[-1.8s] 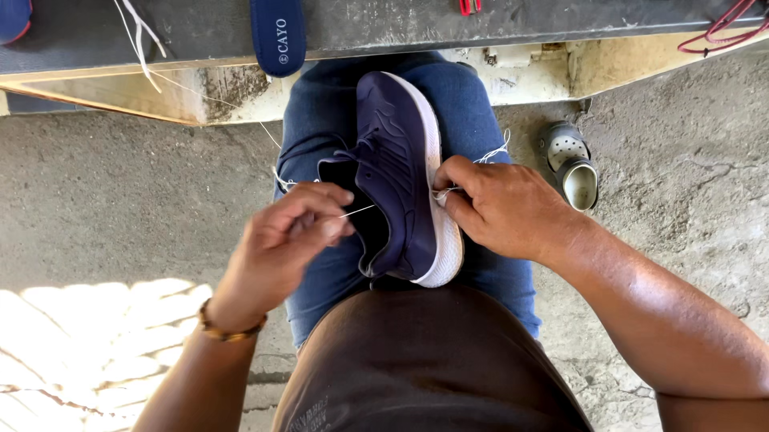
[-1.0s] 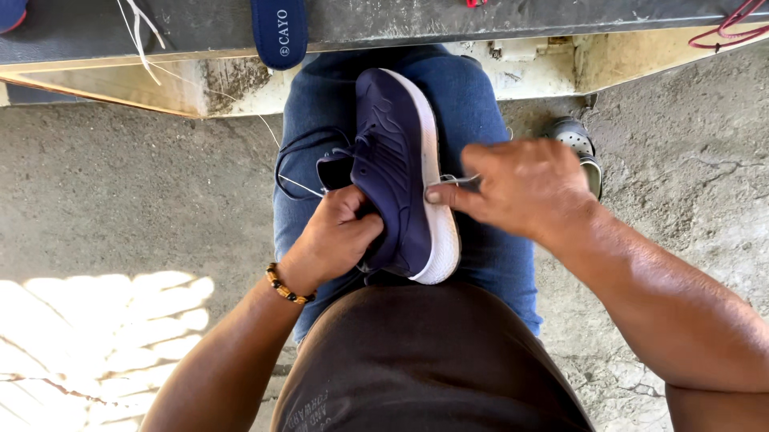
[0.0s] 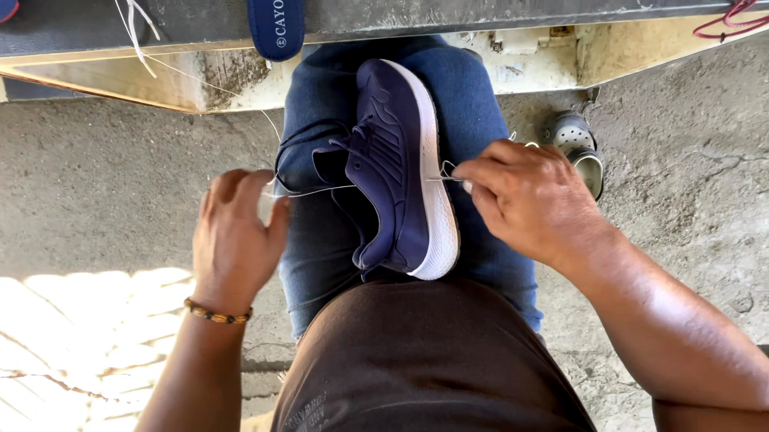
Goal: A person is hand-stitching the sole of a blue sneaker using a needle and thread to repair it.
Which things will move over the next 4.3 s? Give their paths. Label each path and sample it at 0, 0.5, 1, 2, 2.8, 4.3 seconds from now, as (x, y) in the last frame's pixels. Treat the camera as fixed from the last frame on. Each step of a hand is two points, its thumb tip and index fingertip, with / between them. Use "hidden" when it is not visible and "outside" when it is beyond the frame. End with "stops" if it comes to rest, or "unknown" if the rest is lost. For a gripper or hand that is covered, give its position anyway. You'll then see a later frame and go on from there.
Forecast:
stitching awl: (449, 179) (457, 179) (485, 170) (455, 196) (458, 202) (454, 203)
white thread: (315, 191) (441, 173) (459, 157) (455, 187) stops
left hand: (280, 200)/(271, 177) (374, 215)/(376, 202) (375, 219)/(379, 199) (373, 217)/(369, 205) (375, 218)/(371, 203) (374, 222)/(377, 204)
right hand: (468, 184)/(463, 179) (468, 185)/(459, 177) (493, 186)/(484, 178) (467, 205)/(451, 189) (474, 215)/(455, 194) (454, 212)/(443, 195)

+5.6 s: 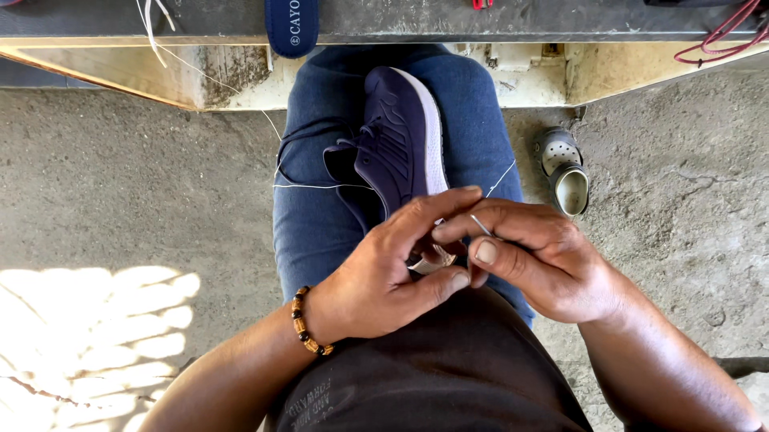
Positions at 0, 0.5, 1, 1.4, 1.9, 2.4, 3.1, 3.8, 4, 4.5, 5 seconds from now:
stitching awl: (487, 232) (516, 186) (454, 197) stops
left hand: (467, 275)/(470, 193) (407, 210)/(414, 180) (381, 210)/(388, 191) (386, 207)/(381, 196) (388, 206)/(382, 193) (387, 206)/(382, 194) (385, 205)/(379, 197) (382, 206)/(378, 196) stops
right hand: (481, 253)/(439, 234) (495, 194)/(492, 148) (469, 208)/(447, 186) (460, 209)/(443, 189) stops

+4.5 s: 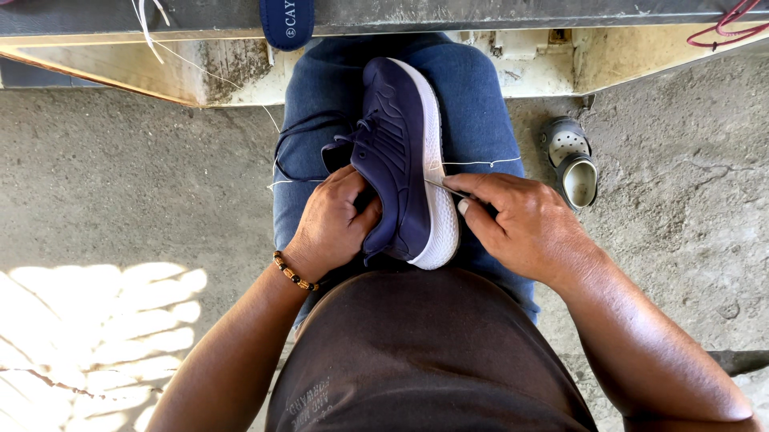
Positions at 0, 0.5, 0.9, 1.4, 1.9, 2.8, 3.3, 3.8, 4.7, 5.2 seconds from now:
stitching awl: (452, 191) (452, 191) (469, 175) (474, 173) (473, 185) (538, 187) (461, 183) (462, 171) (467, 191) (475, 181)
white thread: (471, 163) (471, 163) (449, 161) (471, 158) (479, 155) (478, 154) (323, 142) (439, 157) (445, 176) (457, 164)
left hand: (381, 199)/(379, 187) (381, 204)/(379, 191) (385, 193)/(380, 193) (383, 194)/(375, 199) (380, 195)/(374, 201) (383, 201)/(376, 192) (265, 158)/(247, 189) (349, 195)/(353, 180) (384, 210)/(373, 190) (385, 212)/(374, 187)
right hand: (462, 204)/(444, 179) (461, 203)/(443, 178) (470, 186)/(457, 169) (483, 191)/(468, 185) (481, 196)/(463, 170) (541, 174)/(518, 165) (435, 203)/(452, 187) (471, 177)/(460, 168) (474, 194)/(463, 189) (481, 187)/(470, 178)

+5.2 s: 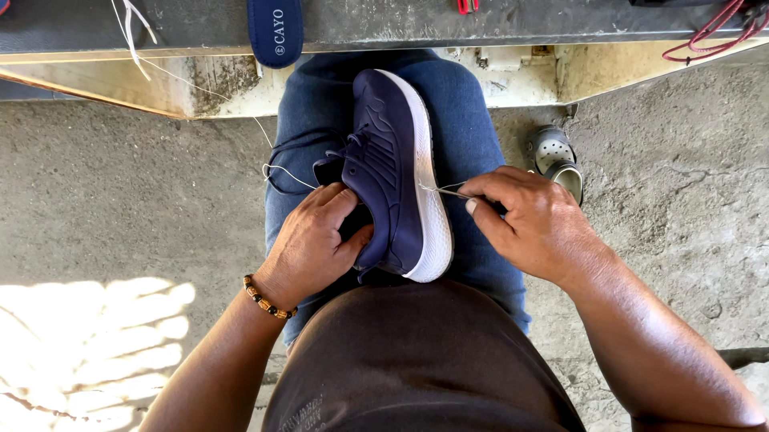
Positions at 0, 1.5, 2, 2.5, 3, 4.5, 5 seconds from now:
stitching awl: (463, 196) (540, 208) (602, 224) (630, 156) (540, 202) (455, 196) (520, 173)
white thread: (445, 187) (485, 190) (570, 204) (533, 192) (606, 113) (451, 190) (463, 179)
left hand: (376, 227)/(363, 202) (341, 207)/(345, 204) (509, 162)/(500, 166) (482, 100)/(490, 98) (631, 125)/(663, 82) (340, 210)/(334, 201) (339, 195)/(328, 189)
right hand: (469, 202)/(458, 193) (545, 216)/(502, 207) (583, 244)/(537, 198) (607, 172)/(566, 140) (528, 172)/(511, 175) (415, 215)/(453, 204) (483, 168)/(480, 170)

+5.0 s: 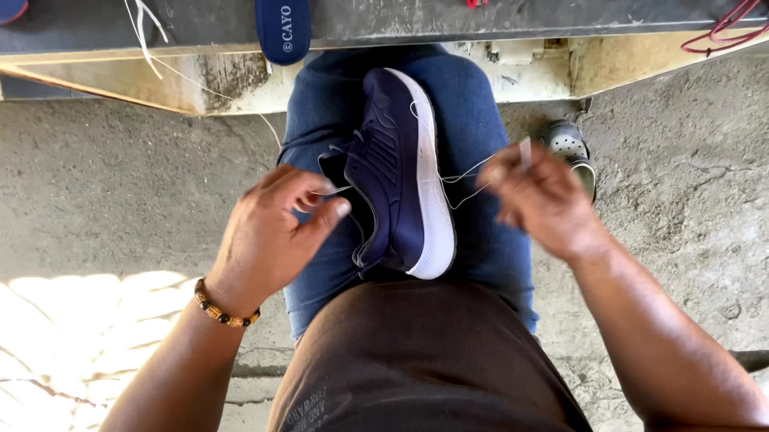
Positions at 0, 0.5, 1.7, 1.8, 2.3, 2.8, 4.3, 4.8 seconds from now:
stitching awl: (524, 174) (456, 198) (426, 200) (421, 200) (408, 199) (450, 194) (490, 203) (455, 192)
white thread: (464, 182) (475, 140) (475, 140) (475, 140) (475, 140) (363, 203) (463, 182) (322, 186)
left hand: (343, 197)/(332, 192) (405, 233)/(407, 211) (396, 234)/(395, 227) (394, 233)/(388, 233) (394, 228)/(396, 216) (347, 228)/(327, 173) (335, 194)/(329, 202) (271, 182)/(269, 184)
right hand: (487, 170)/(485, 172) (460, 215)/(440, 182) (462, 209)/(425, 202) (459, 209)/(422, 200) (436, 209)/(410, 200) (459, 198)/(453, 198) (487, 191)/(472, 212) (468, 196)/(454, 189)

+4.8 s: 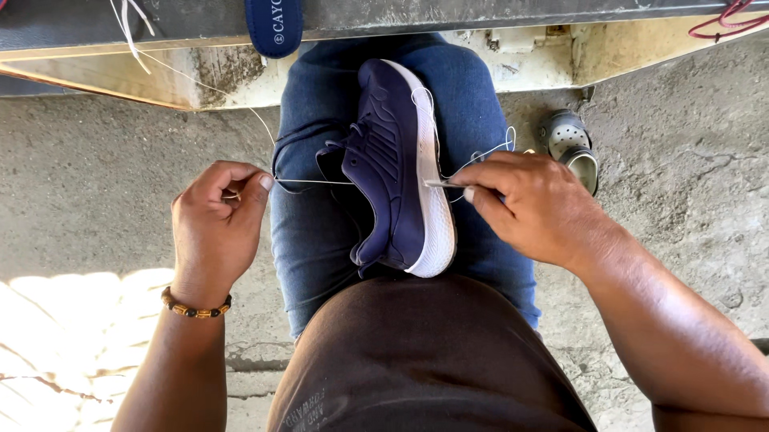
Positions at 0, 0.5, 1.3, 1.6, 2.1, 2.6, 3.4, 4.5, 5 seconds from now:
stitching awl: (454, 184) (535, 187) (638, 273) (694, 263) outside (483, 188) (506, 182) (498, 188) (454, 197)
white thread: (312, 181) (479, 169) (537, 204) (538, 195) (567, 143) (455, 170) (464, 175) (456, 184) (442, 188)
left hand: (263, 175)/(261, 177) (324, 200)/(326, 182) (511, 213)/(506, 205) (579, 295)/(621, 260) (329, 208)/(340, 199) (353, 211)/(349, 209) (343, 220)/(353, 209) (364, 225)/(361, 207) (333, 199)/(304, 214)
right hand: (467, 188)/(453, 181) (540, 180)/(522, 186) (620, 287)/(589, 236) (474, 259)/(470, 261) outside (481, 198)/(465, 151) (515, 189)/(497, 182) (475, 203)/(472, 180) (417, 215)/(460, 204)

